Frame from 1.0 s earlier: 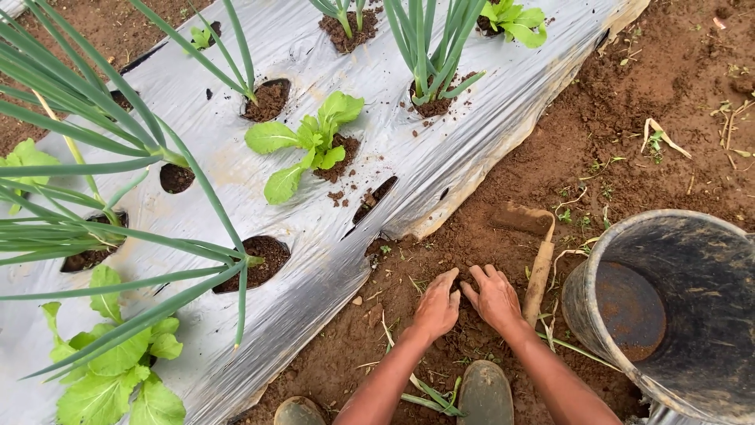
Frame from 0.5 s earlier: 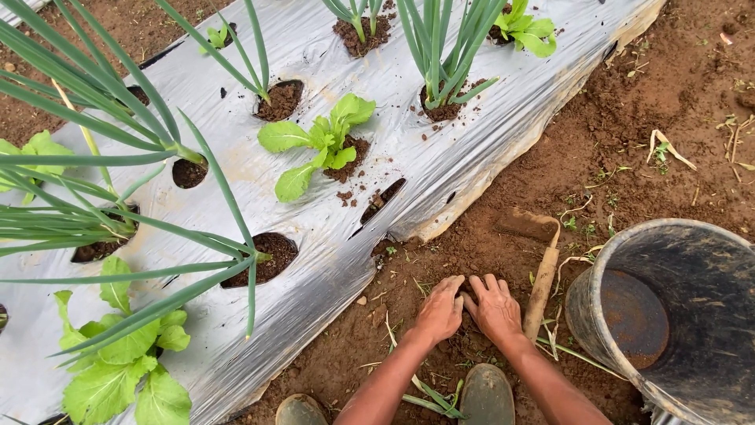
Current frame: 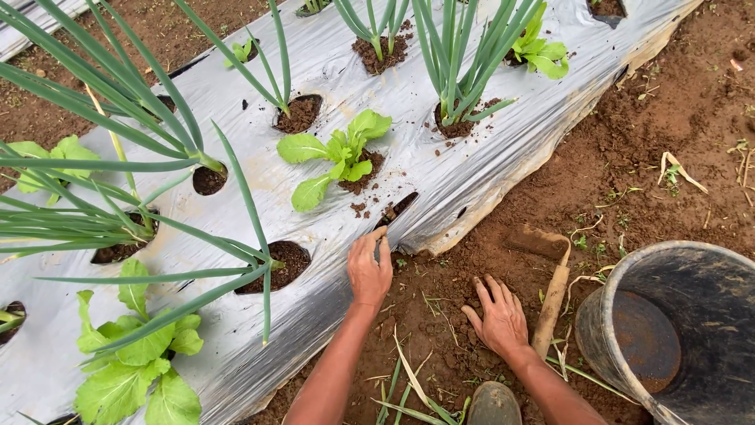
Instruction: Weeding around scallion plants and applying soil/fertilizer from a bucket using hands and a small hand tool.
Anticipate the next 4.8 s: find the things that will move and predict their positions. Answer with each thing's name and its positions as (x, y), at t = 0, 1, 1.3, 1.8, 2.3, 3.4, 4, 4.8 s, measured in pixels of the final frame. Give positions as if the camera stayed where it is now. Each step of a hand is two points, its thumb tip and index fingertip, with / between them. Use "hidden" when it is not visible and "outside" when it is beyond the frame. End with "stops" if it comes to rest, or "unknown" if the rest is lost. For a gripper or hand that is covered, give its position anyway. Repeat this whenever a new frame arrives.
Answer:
handful of brown soil: hidden hidden hidden (349, 102) (301, 100) (301, 122) (306, 116) (306, 116)
left hand: (384, 242)/(386, 232) (290, 127)/(275, 118) (285, 122)/(264, 113) (273, 110)/(268, 111) (267, 107)/(265, 105) (269, 108)/(267, 110) (273, 116)/(270, 116) (275, 117)/(269, 112)
right hand: (465, 309)/(479, 282) (473, 323)/(478, 324) (475, 258)/(470, 268) (332, 61)/(335, 70) (300, 83)/(281, 79) (286, 90)/(278, 98) (306, 109)/(302, 104) (297, 115)/(296, 116)

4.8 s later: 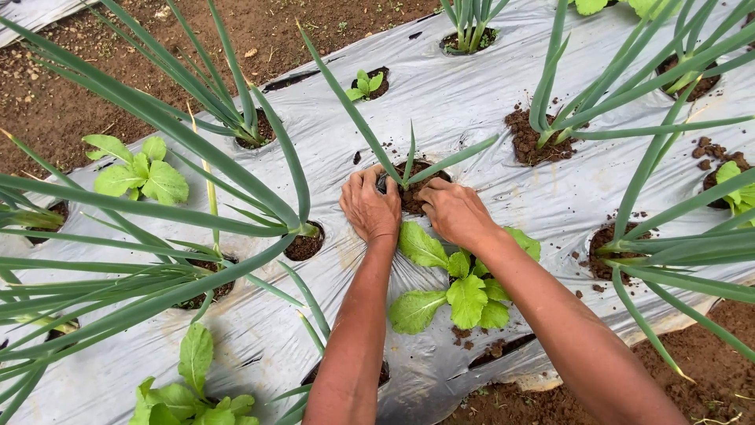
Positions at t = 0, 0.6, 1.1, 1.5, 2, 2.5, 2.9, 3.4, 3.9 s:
left hand: (389, 180)/(383, 174) (389, 179)/(386, 177) (437, 244)/(435, 220) (463, 331)/(465, 311) outside outside outside outside outside
right hand: (424, 204)/(419, 198) (529, 308)/(537, 310) outside outside outside outside outside outside outside

